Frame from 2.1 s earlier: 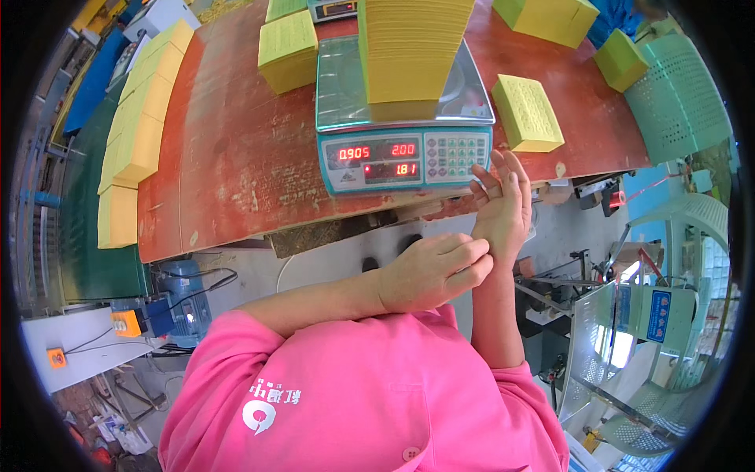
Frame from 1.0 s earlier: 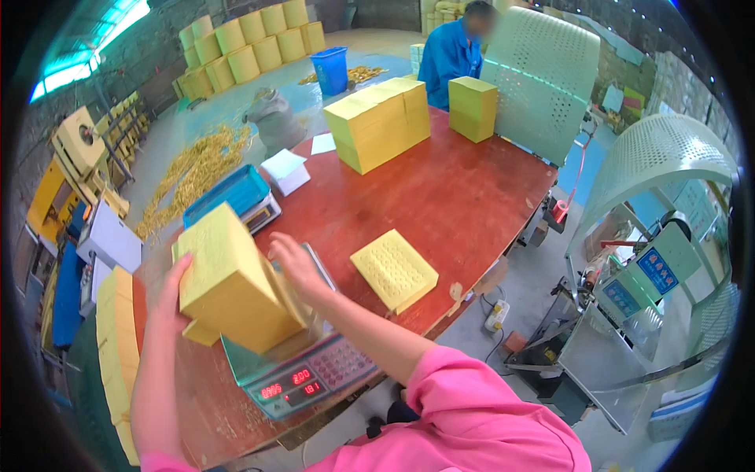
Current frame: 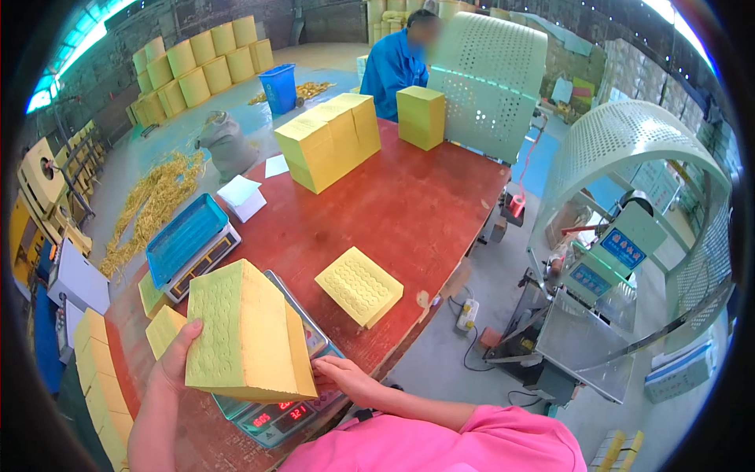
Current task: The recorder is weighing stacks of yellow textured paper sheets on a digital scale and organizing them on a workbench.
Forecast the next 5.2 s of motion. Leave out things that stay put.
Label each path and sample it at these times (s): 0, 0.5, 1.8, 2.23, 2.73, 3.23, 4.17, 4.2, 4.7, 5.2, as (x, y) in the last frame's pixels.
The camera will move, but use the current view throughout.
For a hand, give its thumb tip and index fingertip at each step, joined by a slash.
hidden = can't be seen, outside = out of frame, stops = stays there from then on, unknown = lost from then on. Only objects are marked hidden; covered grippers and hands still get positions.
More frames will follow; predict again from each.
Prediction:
tall yellow paper stack: (248, 334) (289, 263) (400, 136) (405, 124) (403, 132) stops
yellow paper stack: (124, 438) (124, 438) (124, 438) (124, 438) (124, 438) (124, 438) (131, 447) (132, 446) (148, 454) (170, 462)
yellow paper stack: (108, 397) (108, 397) (108, 397) (108, 397) (108, 397) (108, 397) (108, 397) (107, 402) (121, 390) (160, 404)
left hand: (196, 322)/(218, 318) (229, 257)/(256, 249) (401, 117)/(390, 130) (405, 113)/(393, 124) (365, 222)/(365, 227) outside/(240, 457) (121, 431)/(110, 430) (121, 429)/(109, 427) unknown
right hand: (318, 363)/(307, 367) (368, 270)/(356, 277) (421, 167)/(428, 153) (422, 164)/(423, 158) (432, 178)/(427, 176) (265, 410)/(259, 415) (98, 406)/(93, 392) (97, 404)/(91, 389) (102, 395)/(92, 381) (133, 406)/(124, 389)

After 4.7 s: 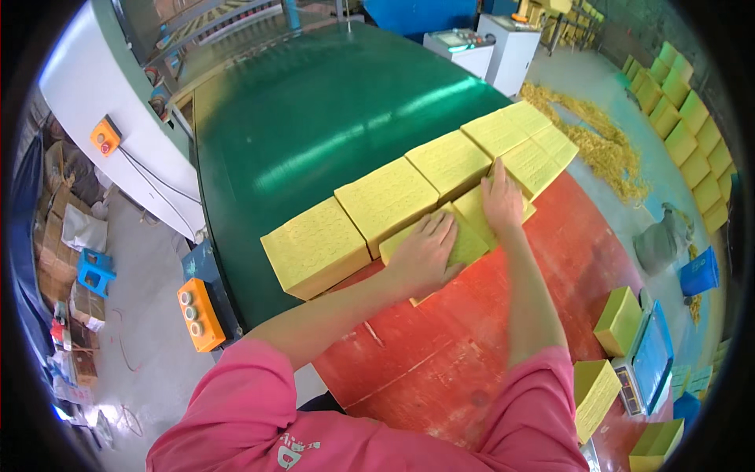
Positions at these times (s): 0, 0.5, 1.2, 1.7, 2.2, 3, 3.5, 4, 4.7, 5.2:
yellow paper stack: (425, 314) (432, 386) (410, 466) outside outside stops
yellow paper stack: (490, 210) (505, 335) (495, 452) (495, 452) (495, 452) outside outside outside hidden hidden
right hand: (484, 180)/(500, 158) (511, 304)/(533, 285) outside/(403, 471) outside outside outside outside outside unknown

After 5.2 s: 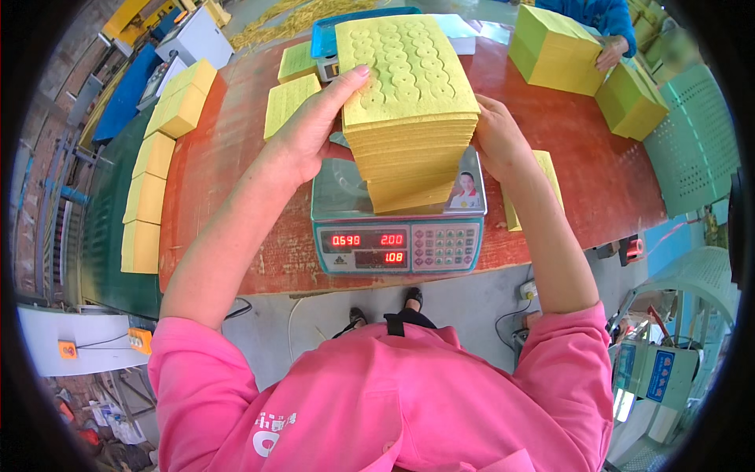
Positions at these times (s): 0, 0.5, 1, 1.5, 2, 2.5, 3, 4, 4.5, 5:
yellow paper stack: (410, 189) (410, 189) (394, 175) (403, 147) stops
yellow paper stack: (407, 100) (407, 99) (385, 94) (390, 81) stops
left hand: (366, 65)/(376, 81) (357, 70)/(365, 87) (344, 118)/(353, 110) (302, 151)/(312, 142) (278, 279)/(292, 281) (284, 282)/(299, 284) (346, 291)/(358, 305) (518, 225)/(522, 193) (526, 227)/(535, 199) (525, 218)/(532, 204)
right hand: (458, 90)/(437, 99) (457, 93)/(437, 102) (442, 109)/(428, 96) (473, 163)/(465, 145) (435, 300)/(425, 292) (433, 313)/(424, 303) (454, 294)/(446, 285) (547, 267)/(541, 261) (544, 264)/(538, 258) (556, 254)/(548, 249)

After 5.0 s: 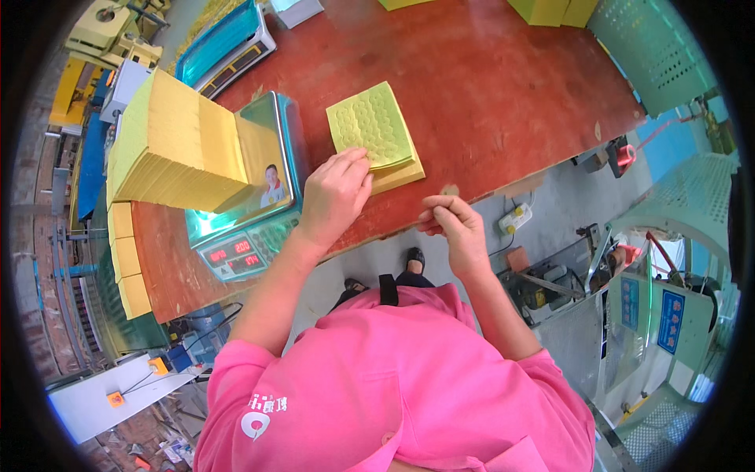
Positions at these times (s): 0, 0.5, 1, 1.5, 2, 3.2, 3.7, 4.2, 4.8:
thin bundle of yellow sheets: (370, 127) (358, 202) (187, 286) (191, 265) (177, 274) (148, 109) stops
left hand: (367, 182)/(368, 164) (324, 260)/(296, 225) (191, 309)/(182, 300) (190, 285)/(187, 276) (186, 292)/(190, 284) (121, 142)/(128, 155) (124, 147)/(129, 161) (119, 147)/(126, 148) (119, 158)/(112, 141)
right hand: (438, 210)/(425, 206) (387, 226)/(376, 210) (200, 286)/(190, 279) (208, 271)/(195, 250) (194, 278)/(191, 265) (152, 94)/(166, 88) (157, 100)/(174, 87) (152, 106)/(166, 78) (164, 104)/(177, 79)

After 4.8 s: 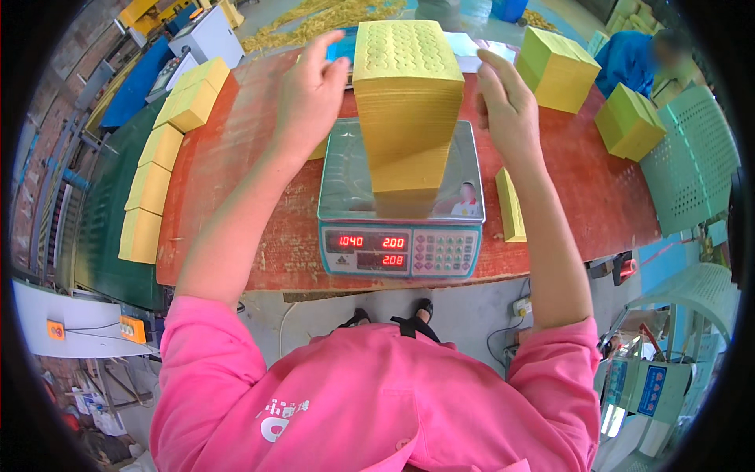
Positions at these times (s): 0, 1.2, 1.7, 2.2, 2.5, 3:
few yellow paper sheets: (406, 50) hidden (414, 49) (408, 43) (495, 122) (542, 205)
left hand: (344, 60)/(341, 38) (293, 184)/(301, 180) (404, 87)/(407, 63) (395, 75)/(400, 67) (473, 167)/(478, 152) (491, 272)/(502, 258)
right hand: (480, 73)/(478, 62) (504, 243)/(496, 232) (491, 247)/(482, 238) (483, 251)/(475, 243) (549, 228)/(502, 205) (558, 209)/(553, 190)

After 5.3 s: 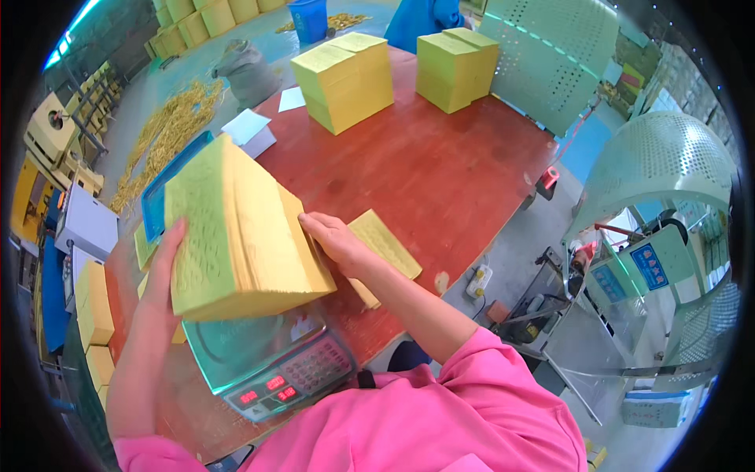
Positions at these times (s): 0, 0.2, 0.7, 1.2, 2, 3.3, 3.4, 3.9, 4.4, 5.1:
yellow paper stack: (281, 242) (368, 182) (452, 163) (454, 165) (449, 148) (427, 156) (417, 150) (412, 152) (435, 136) (428, 110)
yellow paper stack: (222, 234) (347, 145) (445, 133) (431, 139) (431, 124) (418, 121) (409, 112) (410, 93) (443, 66) (425, 57)
left hand: (181, 217)/(208, 216) (250, 172)/(272, 167) (400, 167)/(380, 151) (394, 141)/(394, 160) (409, 174)/(387, 124) (385, 136)/(374, 135) (380, 117)/(369, 122) (393, 89)/(392, 108) (416, 90)/(413, 109) (411, 59)/(407, 82)
right hand: (304, 213)/(295, 228) (396, 139)/(384, 148) (478, 139)/(480, 134) (489, 149)/(479, 160) (485, 149)/(474, 143) (462, 125)/(443, 138) (446, 123)/(430, 138) (441, 125)/(426, 139) (447, 161)/(444, 159) (427, 126)/(429, 124)

